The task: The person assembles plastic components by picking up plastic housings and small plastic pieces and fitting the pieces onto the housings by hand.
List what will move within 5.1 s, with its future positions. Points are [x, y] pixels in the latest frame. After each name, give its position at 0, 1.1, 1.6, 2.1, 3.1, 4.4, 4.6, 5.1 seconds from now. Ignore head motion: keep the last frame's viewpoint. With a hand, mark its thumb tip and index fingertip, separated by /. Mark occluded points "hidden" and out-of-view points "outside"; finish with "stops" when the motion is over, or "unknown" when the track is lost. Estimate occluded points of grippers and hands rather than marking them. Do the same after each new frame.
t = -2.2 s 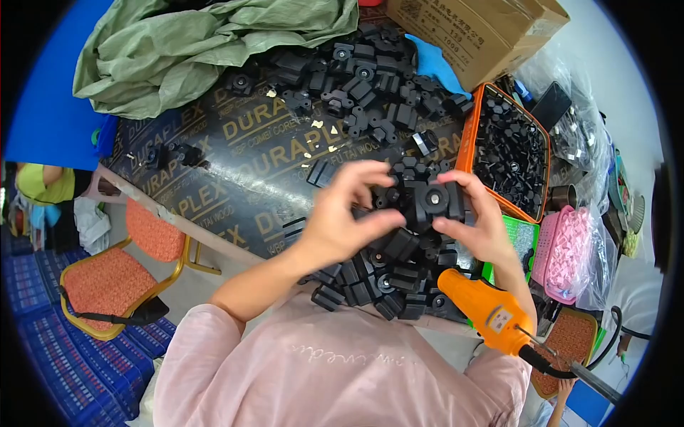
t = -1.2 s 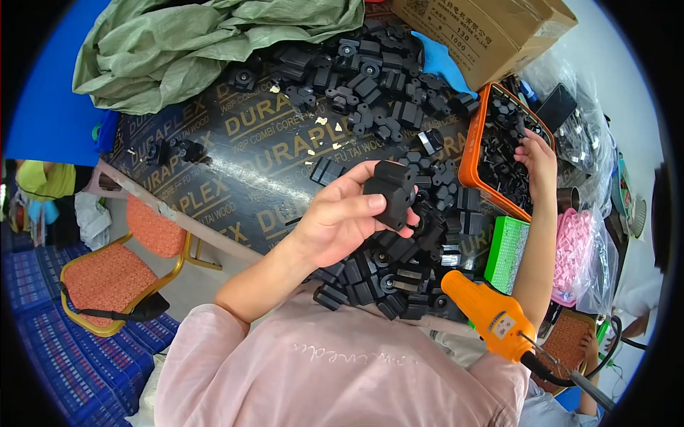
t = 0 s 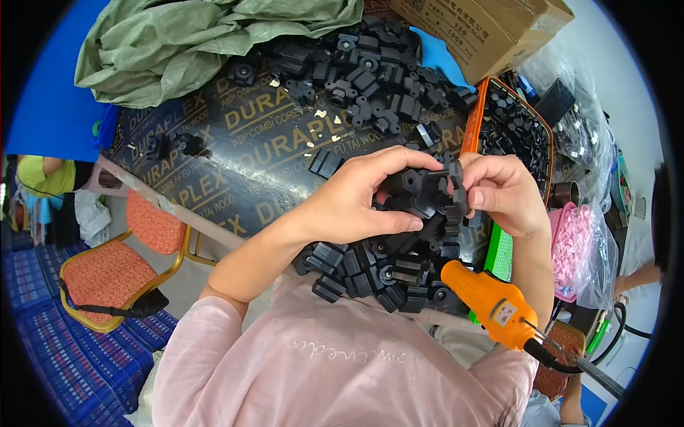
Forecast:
black plastic housing: [417, 193] [391, 221] [391, 221] [391, 221] [391, 221] hidden hidden hidden
black plastic housing: [359, 111] [354, 112] [345, 125] [366, 148] [394, 184] [402, 200] [406, 202] [395, 207]
black plastic cover with pins: hidden hidden hidden [509, 140] [458, 159] [425, 208] [425, 209] [412, 218]
left hand: [418, 227]/[437, 167] [366, 139]/[347, 95] [347, 140]/[340, 114] [356, 160]/[371, 135] [391, 199]/[399, 161] [418, 241]/[427, 166] [419, 229]/[427, 172] [412, 231]/[413, 181]
right hand: [470, 202]/[460, 189] [458, 202]/[453, 169] [485, 139]/[494, 121] [509, 130]/[503, 136] [476, 150]/[450, 150] [422, 219]/[431, 171] [421, 221]/[423, 160] [405, 229]/[410, 169]

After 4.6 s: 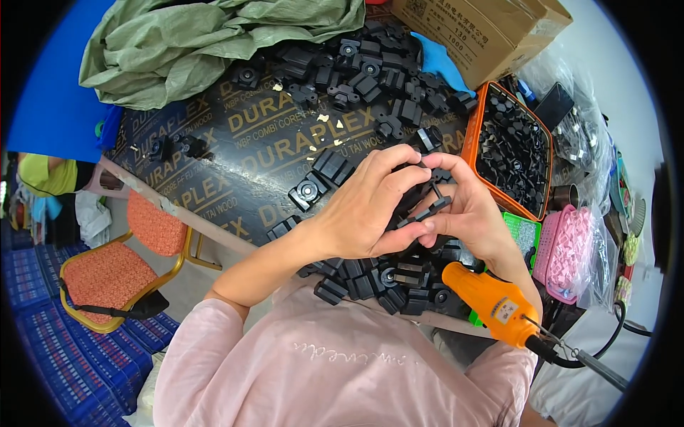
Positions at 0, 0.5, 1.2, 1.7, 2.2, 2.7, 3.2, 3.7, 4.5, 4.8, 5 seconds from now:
black plastic cover with pins: [426, 211] [413, 220] [418, 200] hidden hidden hidden hidden hidden hidden hidden hidden
black plastic housing: [388, 126] [388, 126] [388, 126] [388, 126] [386, 125] [374, 160] [399, 201] [400, 190] [400, 217] hidden hidden
black plastic cover with pins: hidden hidden hidden hidden hidden [504, 148] [469, 181] [460, 167] hidden hidden hidden
left hand: [420, 231]/[428, 174] [413, 233]/[415, 184] [415, 212]/[411, 170] [416, 271]/[430, 238] [389, 141]/[382, 107] [382, 186]/[381, 140] [427, 233]/[411, 167] [422, 207]/[408, 150] [420, 239]/[413, 185] [399, 216]/[390, 139] [265, 73]/[234, 62]
right hand: [422, 223]/[424, 163] [407, 231]/[412, 172] [424, 207]/[423, 190] [444, 251]/[431, 193] [477, 158]/[476, 146] [506, 150]/[507, 144] [478, 190]/[489, 185] [457, 171]/[474, 159] [430, 228]/[420, 201] [493, 154]/[495, 135] [482, 166]/[486, 136]

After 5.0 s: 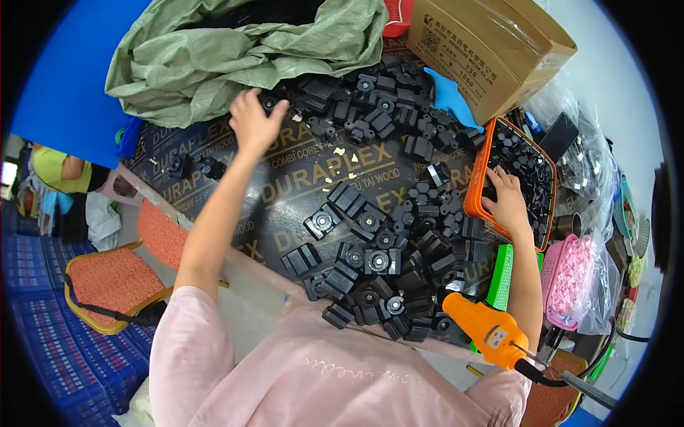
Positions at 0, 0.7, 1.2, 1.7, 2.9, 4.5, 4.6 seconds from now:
black plastic housing: [267, 104] [340, 164] [342, 163] [398, 206] [407, 212] [404, 266] [405, 269]
black plastic cover with pins: hidden hidden [522, 187] [462, 192] [445, 189] hidden hidden
left hand: [285, 104]/[256, 90] [342, 180]/[346, 149] [323, 145]/[351, 149] [374, 166]/[414, 187] [410, 234]/[415, 178] [402, 288]/[414, 246] [403, 290]/[414, 249]
right hand: [487, 199]/[491, 170] [487, 198]/[490, 192] [528, 176]/[526, 179] [466, 179]/[463, 165] [443, 213]/[456, 178] [429, 290]/[413, 270] [429, 295]/[413, 271]

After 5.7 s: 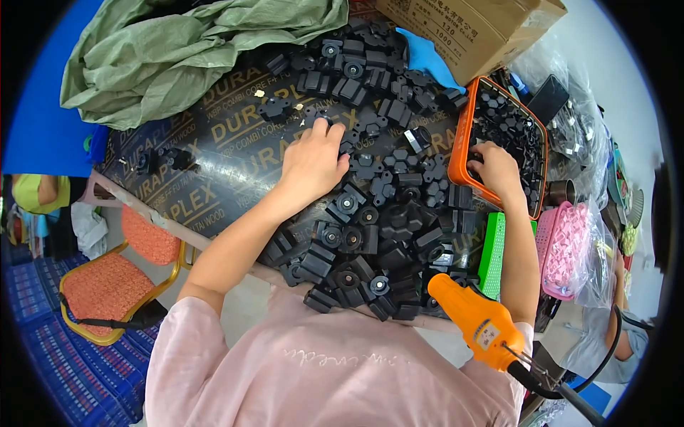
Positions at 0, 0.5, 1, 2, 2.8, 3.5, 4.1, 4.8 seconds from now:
black plastic housing: [323, 132] [335, 136] [391, 197] [394, 221] hidden hidden hidden hidden
black plastic housing: [275, 109] [275, 109] [275, 109] [275, 109] [275, 109] [330, 158] [362, 208] [370, 220]
black plastic cover with pins: hidden hidden hidden hidden hidden [497, 141] [430, 183] [420, 206]
left hand: [341, 159]/[338, 130] [337, 151]/[326, 119] [389, 215]/[398, 161] [400, 244]/[406, 190] [302, 134]/[284, 85] [322, 151]/[347, 138] [382, 235]/[370, 163] [389, 212]/[381, 186]
right hand: [473, 165]/[477, 151] [507, 139]/[501, 124] [479, 221]/[484, 169] [412, 231]/[422, 163] [481, 171]/[482, 150] [497, 136]/[499, 138] [451, 202]/[434, 155] [435, 197]/[425, 185]

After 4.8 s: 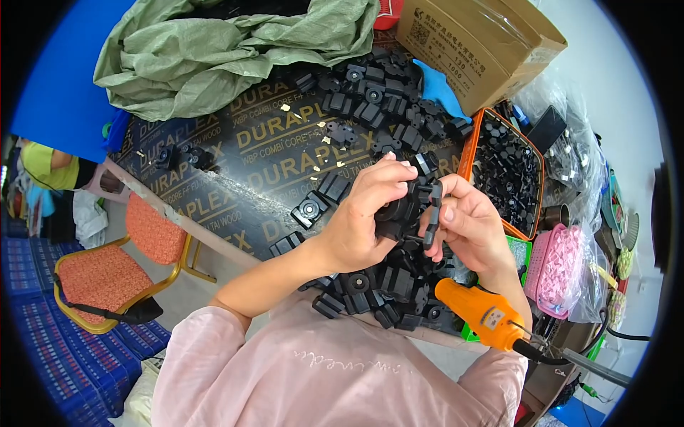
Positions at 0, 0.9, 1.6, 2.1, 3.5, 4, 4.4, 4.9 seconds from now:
black plastic housing: [386, 144] [386, 144] [382, 153] [416, 210] [413, 234] [409, 237] [418, 226] [427, 234]
black plastic cover with pins: hidden hidden hidden [458, 180] [443, 234] [429, 238] hidden hidden
left hand: [404, 220]/[403, 192] [407, 286]/[436, 233] [380, 173]/[381, 143] [405, 209]/[428, 196] [413, 266]/[429, 216] [412, 266]/[426, 216] [420, 258]/[436, 201] [418, 245]/[416, 186]
right hand: [445, 206]/[436, 196] [481, 186]/[484, 171] [489, 174]/[489, 160] [483, 172]/[474, 162] [450, 234]/[436, 212] [435, 241]/[423, 217] [429, 230]/[424, 180] [439, 257]/[439, 194]

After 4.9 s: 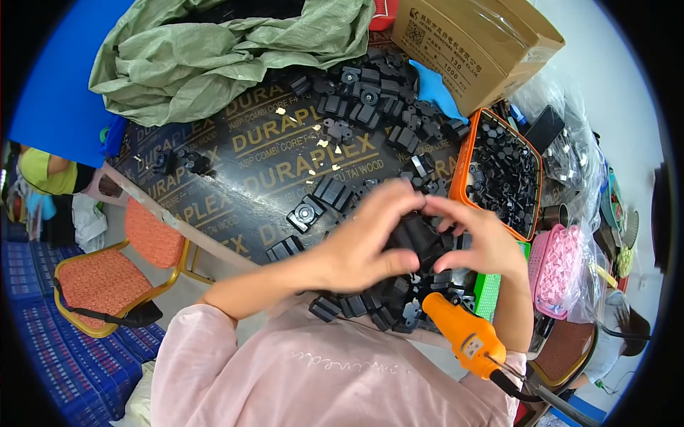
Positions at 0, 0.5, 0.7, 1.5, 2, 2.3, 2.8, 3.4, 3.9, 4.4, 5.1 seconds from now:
black plastic housing: [338, 129] [334, 138] [352, 165] [379, 201] [381, 202] [392, 207] hidden hidden hidden hidden hidden
black plastic cover with pins: hidden hidden [502, 159] [439, 203] [431, 206] [416, 207] hidden hidden hidden hidden hidden
black plastic housing: hidden hidden hidden [331, 108] [331, 108] [331, 108] [331, 108] [333, 114] [342, 148] [392, 190] [398, 215]
black plastic cover with pins: hidden hidden hidden hidden hidden hidden hidden hidden hidden [444, 186] [420, 204]
left hand: [412, 250]/[409, 190] [337, 154]/[342, 130] [345, 154]/[350, 147] [386, 206]/[384, 170] [388, 210]/[387, 171] [398, 222]/[395, 179] [410, 284]/[420, 211] [353, 136]/[364, 105] [340, 167]/[337, 134] [400, 207]/[398, 158] [403, 239]/[406, 191]
right hand: [434, 261]/[434, 197] [472, 178]/[475, 168] [493, 158]/[498, 158] [419, 237]/[426, 180] [412, 237]/[421, 186] [401, 241]/[407, 182] [453, 235]/[444, 194] [472, 174]/[475, 158] [495, 160]/[494, 154] [459, 193]/[451, 171] [436, 228]/[435, 185]

